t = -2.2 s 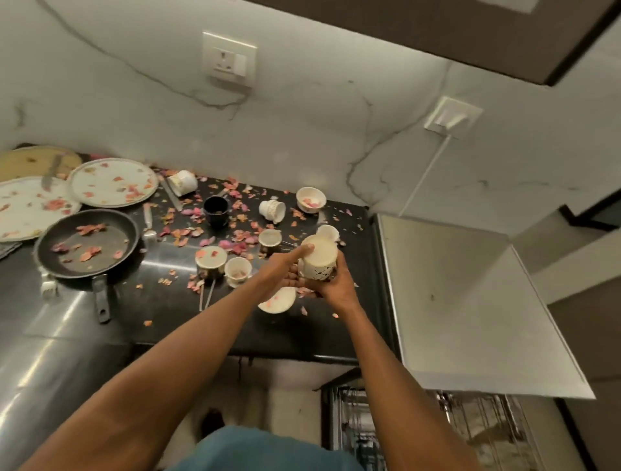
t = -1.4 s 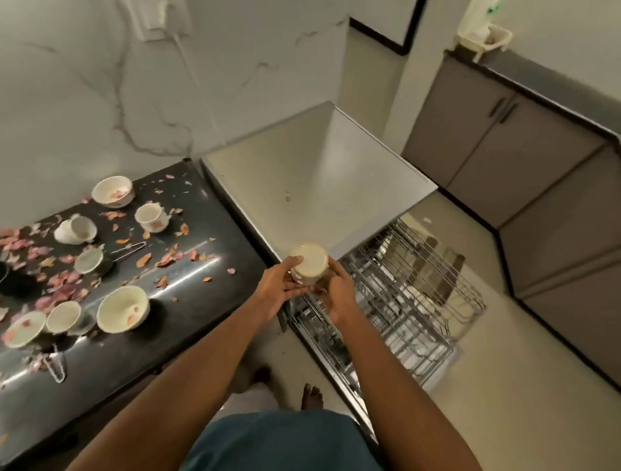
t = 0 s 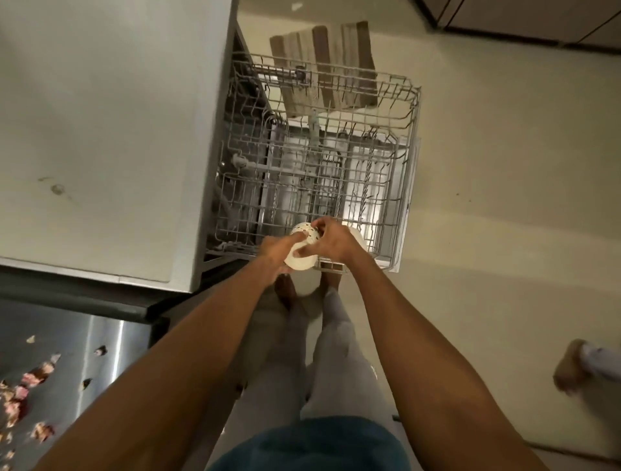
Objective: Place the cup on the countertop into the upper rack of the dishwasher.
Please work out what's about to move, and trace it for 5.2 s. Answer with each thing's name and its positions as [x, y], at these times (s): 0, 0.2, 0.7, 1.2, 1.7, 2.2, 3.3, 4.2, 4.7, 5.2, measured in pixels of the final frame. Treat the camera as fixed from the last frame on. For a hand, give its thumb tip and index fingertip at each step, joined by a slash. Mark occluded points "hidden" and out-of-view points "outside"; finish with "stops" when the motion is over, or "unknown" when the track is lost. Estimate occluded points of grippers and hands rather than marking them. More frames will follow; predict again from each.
left hand: [308, 236]/[300, 243] [305, 230]/[300, 241] [309, 223]/[293, 236] [299, 220]/[299, 240] [295, 235]/[288, 247] [232, 263]/[234, 272] outside outside outside outside
right hand: [296, 256]/[313, 229] [299, 250]/[309, 230] [306, 243]/[311, 223] [305, 242]/[309, 223] [319, 219]/[318, 220] [278, 246]/[279, 244] outside outside outside outside

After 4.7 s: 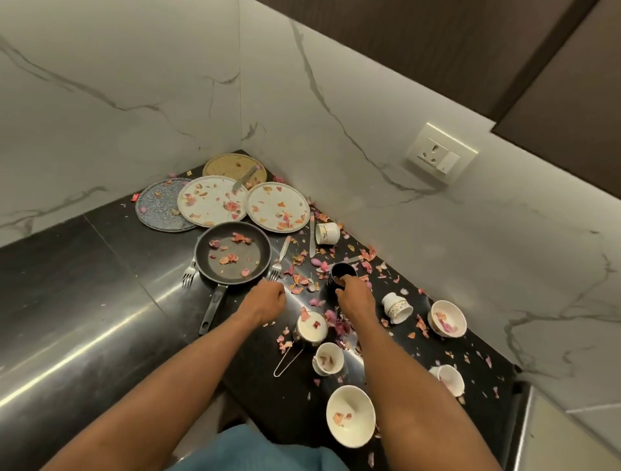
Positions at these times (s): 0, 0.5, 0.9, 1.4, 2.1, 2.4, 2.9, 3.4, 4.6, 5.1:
dark blue mug: [341, 278] [333, 277] [337, 253] [361, 270] [405, 377] outside outside outside outside outside
left hand: [280, 295]/[278, 305] [279, 283]/[283, 285] [337, 272]/[329, 244] [362, 289]/[360, 257] [417, 364]/[412, 364] outside/[474, 459] outside outside outside outside
right hand: [341, 289]/[343, 279] [341, 285]/[340, 280] [349, 268]/[345, 267] [370, 291]/[366, 288] [415, 394]/[401, 382] outside/[454, 470] outside outside outside outside

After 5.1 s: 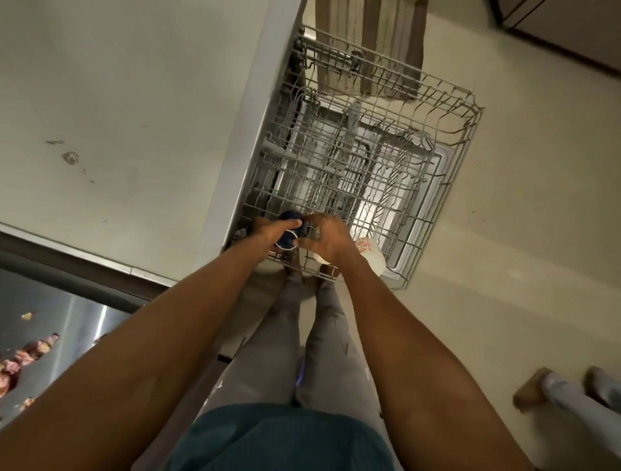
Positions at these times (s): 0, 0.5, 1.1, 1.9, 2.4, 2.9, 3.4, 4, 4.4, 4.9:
dark patterned bowl with cream interior: outside outside outside outside outside outside outside [7, 468] outside outside
left hand: [303, 221]/[282, 227] [304, 220]/[276, 220] [299, 222]/[285, 222] [283, 237]/[283, 238] [190, 323]/[200, 335] [58, 468]/[81, 464] outside outside outside outside
right hand: [294, 242]/[305, 221] [300, 231]/[304, 225] [302, 231]/[304, 227] [326, 226]/[316, 226] [223, 295]/[246, 288] [61, 445]/[93, 429] outside [45, 447]/[26, 449] outside outside

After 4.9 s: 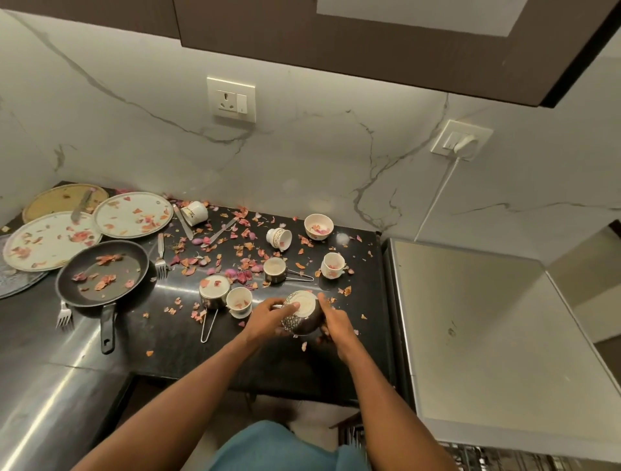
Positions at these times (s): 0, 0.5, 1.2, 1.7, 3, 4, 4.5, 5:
dark patterned bowl with cream interior: [302, 312] [318, 369] outside outside outside outside outside outside
left hand: [298, 307]/[291, 303] [317, 363]/[311, 352] outside outside outside outside outside outside
right hand: [321, 293]/[312, 315] [325, 365]/[323, 382] outside outside outside outside outside outside

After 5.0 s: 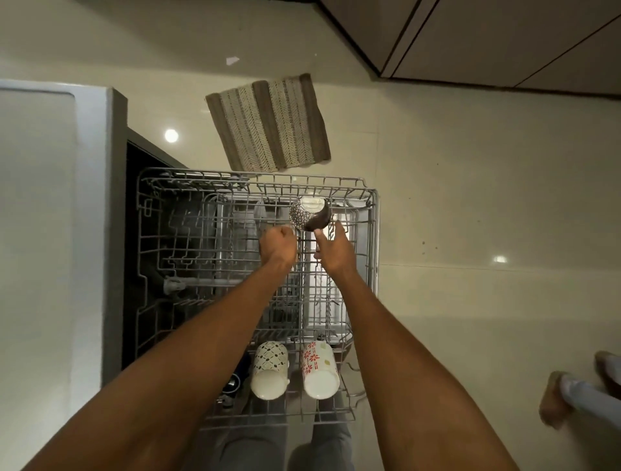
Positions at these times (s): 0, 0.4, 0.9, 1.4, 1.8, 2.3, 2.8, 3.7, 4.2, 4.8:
left hand: [285, 226]/[293, 236] [290, 277]/[297, 284] [283, 348]/[298, 370] outside outside outside outside outside outside outside
right hand: [315, 229]/[333, 219] [333, 270]/[329, 276] [379, 336]/[367, 340] [401, 428]/[399, 451] outside outside outside outside outside outside

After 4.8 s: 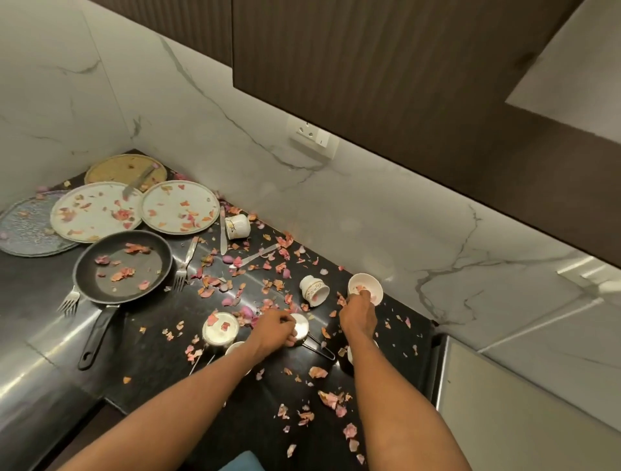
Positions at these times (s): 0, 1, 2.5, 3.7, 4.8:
small white floral bowl: [365, 289] [332, 304] outside outside outside
left hand: [290, 325]/[295, 325] [282, 339]/[288, 342] outside outside outside
right hand: [351, 310]/[357, 297] [352, 314]/[352, 306] outside outside outside

